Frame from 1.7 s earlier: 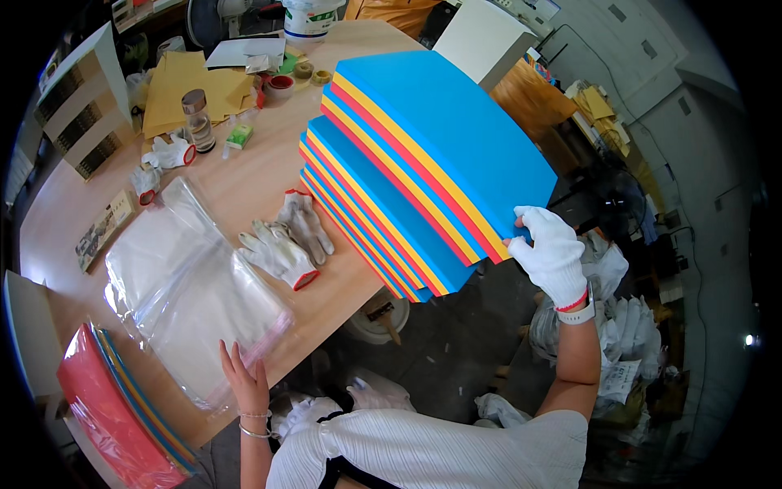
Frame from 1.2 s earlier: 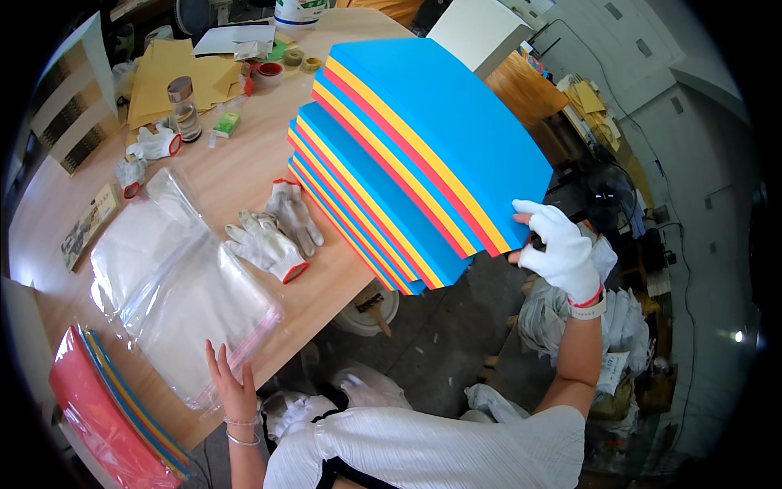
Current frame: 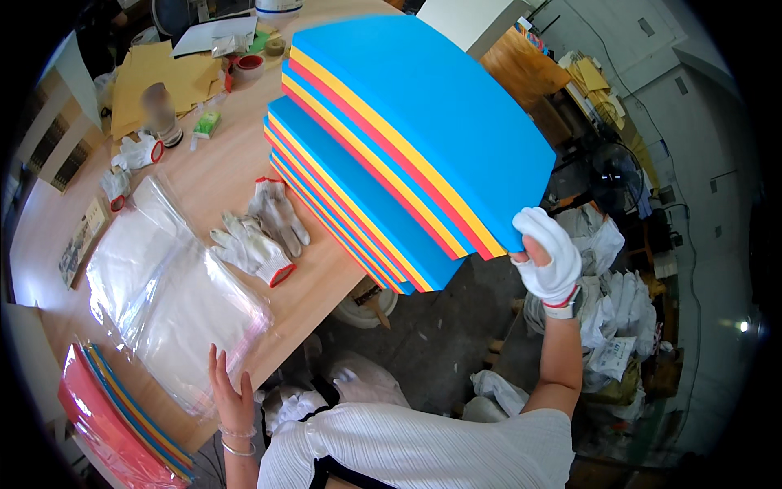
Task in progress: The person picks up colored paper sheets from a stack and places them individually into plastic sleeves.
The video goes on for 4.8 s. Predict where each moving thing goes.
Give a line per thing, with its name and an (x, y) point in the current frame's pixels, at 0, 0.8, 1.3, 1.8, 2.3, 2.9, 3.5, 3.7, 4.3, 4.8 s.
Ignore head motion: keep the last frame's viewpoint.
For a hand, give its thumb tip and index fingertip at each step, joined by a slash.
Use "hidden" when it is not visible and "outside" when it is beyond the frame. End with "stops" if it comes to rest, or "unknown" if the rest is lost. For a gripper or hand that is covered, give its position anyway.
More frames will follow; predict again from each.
bundle of blue paper sheets: (434, 112) (437, 79) (401, 128) (388, 213) (333, 367) (311, 384) (291, 341) (281, 335) (269, 332) (277, 340)
clear plastic sleeve: (175, 297) (175, 297) (175, 297) (175, 297) (175, 297) (166, 301) (161, 309) (158, 306) (148, 315) (145, 318)
left hand: (242, 376)/(224, 352) (474, 108)/(468, 124) (344, 150)/(348, 151) (361, 408)/(363, 326) (278, 432)/(284, 421) (206, 362)/(205, 361) (190, 390)/(183, 388) (181, 390)/(185, 392) (192, 404)/(198, 403) (197, 406)/(198, 407)
right hand: (515, 249)/(522, 226) (556, 206)/(539, 201) (489, 93)/(463, 117) (467, 149)/(487, 150) (379, 353)/(392, 340) (334, 353)/(346, 339) (300, 311)/(312, 296) (288, 305)/(301, 291) (279, 301)/(294, 285) (295, 312)/(315, 297)

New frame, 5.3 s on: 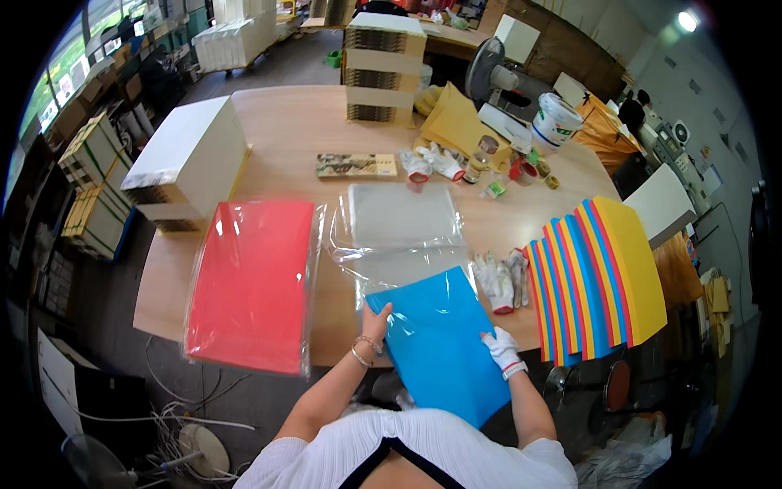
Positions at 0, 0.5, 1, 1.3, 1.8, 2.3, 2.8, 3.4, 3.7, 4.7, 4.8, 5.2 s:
bundle of blue paper sheets: (442, 345) (422, 308) (422, 327) (416, 328) (414, 305) stops
clear plastic sleeve: (406, 269) (411, 247) (420, 297) (415, 312) (415, 302) (412, 307) (414, 315) (412, 318) (415, 319) (411, 309) (411, 309) (417, 304)
left hand: (390, 304)/(380, 300) (389, 264)/(380, 255) (393, 314)/(381, 306) (380, 342)/(371, 331) (381, 377)/(365, 361) (384, 377)/(374, 366) (370, 403)/(373, 411) (357, 406)/(369, 409) (354, 407)/(353, 400) (347, 369)/(349, 374) (349, 368)/(351, 370) (387, 348)/(373, 336)
right hand: (481, 334)/(492, 337) (468, 241)/(465, 242) (471, 305)/(469, 311) (464, 333)/(466, 331) (464, 364)/(469, 362) (470, 364)/(474, 364) (466, 386)/(470, 385) (438, 427)/(439, 424) (525, 434)/(524, 424) (469, 348)/(473, 351) (467, 346)/(471, 348) (458, 347)/(459, 349)

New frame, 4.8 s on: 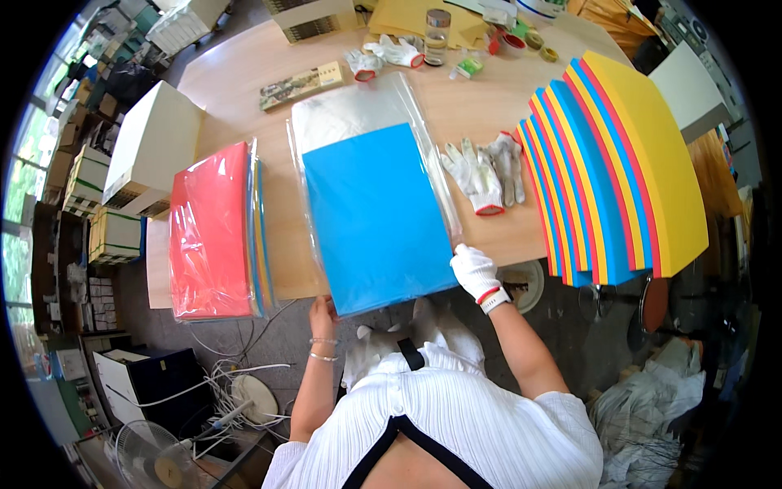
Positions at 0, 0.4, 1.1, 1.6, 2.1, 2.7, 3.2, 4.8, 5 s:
bundle of blue paper sheets: (378, 218) (368, 216) (206, 235) (215, 235) (203, 231) stops
bundle of yellow paper sheets: (655, 155) (655, 155) (655, 155) (655, 155) (655, 155) (655, 155) (655, 155) (657, 138) (662, 136)
clear plastic sleeve: (378, 220) (368, 216) (206, 235) (214, 236) (203, 231) stops
left hand: (326, 295)/(332, 296) (336, 272)/(328, 260) (185, 297)/(172, 279) (183, 247)/(191, 246) (163, 243)/(154, 236) (277, 229)/(274, 202) (305, 224)/(306, 202) (588, 237)/(594, 239) (665, 160)/(662, 189)
right hand: (453, 256)/(460, 257) (437, 258)/(443, 259) (245, 295)/(272, 282) (238, 226)/(249, 218) (508, 257)/(512, 250) (669, 262)/(673, 249) (669, 267)/(676, 251) (699, 250)/(729, 235) (705, 241)/(735, 231)

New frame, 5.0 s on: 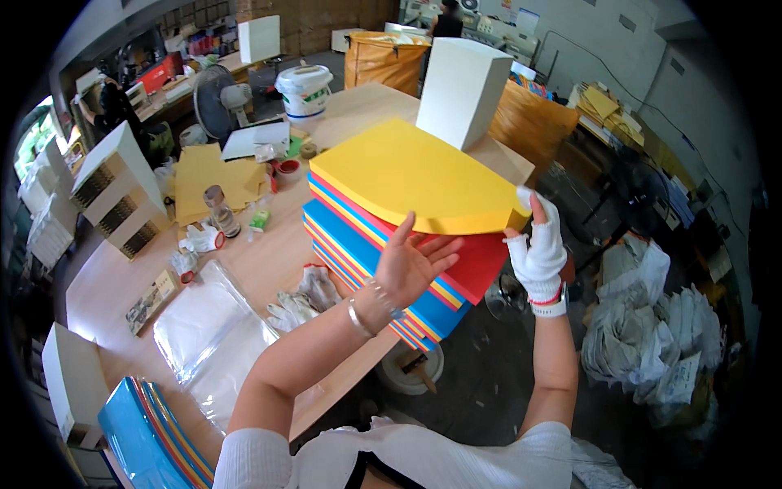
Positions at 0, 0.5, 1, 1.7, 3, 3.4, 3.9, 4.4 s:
bundle of yellow paper sheets: (415, 177) (413, 168) (403, 213) (384, 356) (344, 421) (346, 423) (330, 436) (334, 409)
clear plastic sleeve: (214, 342) (214, 342) (214, 342) (214, 342) (223, 356) (224, 361) (226, 357) (219, 365)
left hand: (412, 211)/(440, 226) (405, 169)/(420, 177) (364, 248)/(371, 254) (364, 487)/(390, 448) (250, 403)/(248, 403) (251, 401)/(248, 400) (252, 404)/(249, 397) (250, 429)/(242, 420)
right hand: (511, 228)/(532, 193) (557, 203)/(522, 204) (459, 167)/(446, 187) (459, 298)/(480, 280) (351, 395)/(366, 380) (358, 398)/(373, 383) (343, 405)/(356, 390) (336, 380)/(351, 369)

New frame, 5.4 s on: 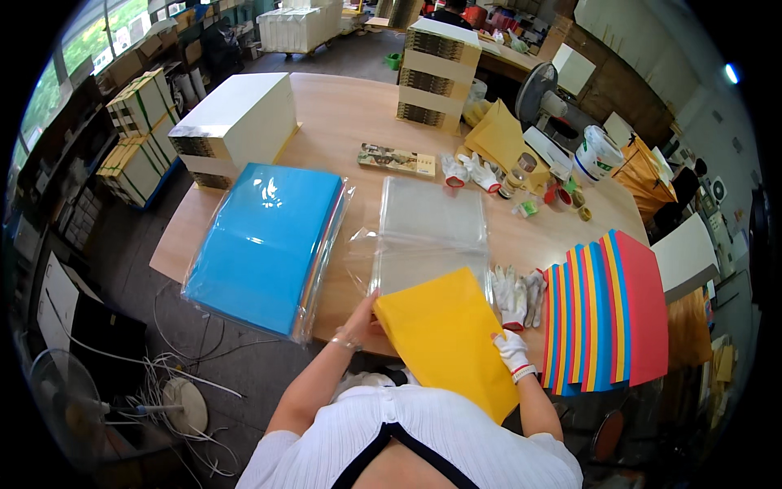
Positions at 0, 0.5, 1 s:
bundle of yellow paper sheets: (448, 342) (444, 307) (439, 310)
clear plastic sleeve: (428, 251) (445, 239) (450, 260)
left hand: (381, 297)/(393, 302) (411, 257)/(408, 249) (404, 271)/(401, 265)
right hand: (492, 334)/(498, 338) (494, 302)/(502, 307) (482, 282)/(480, 288)

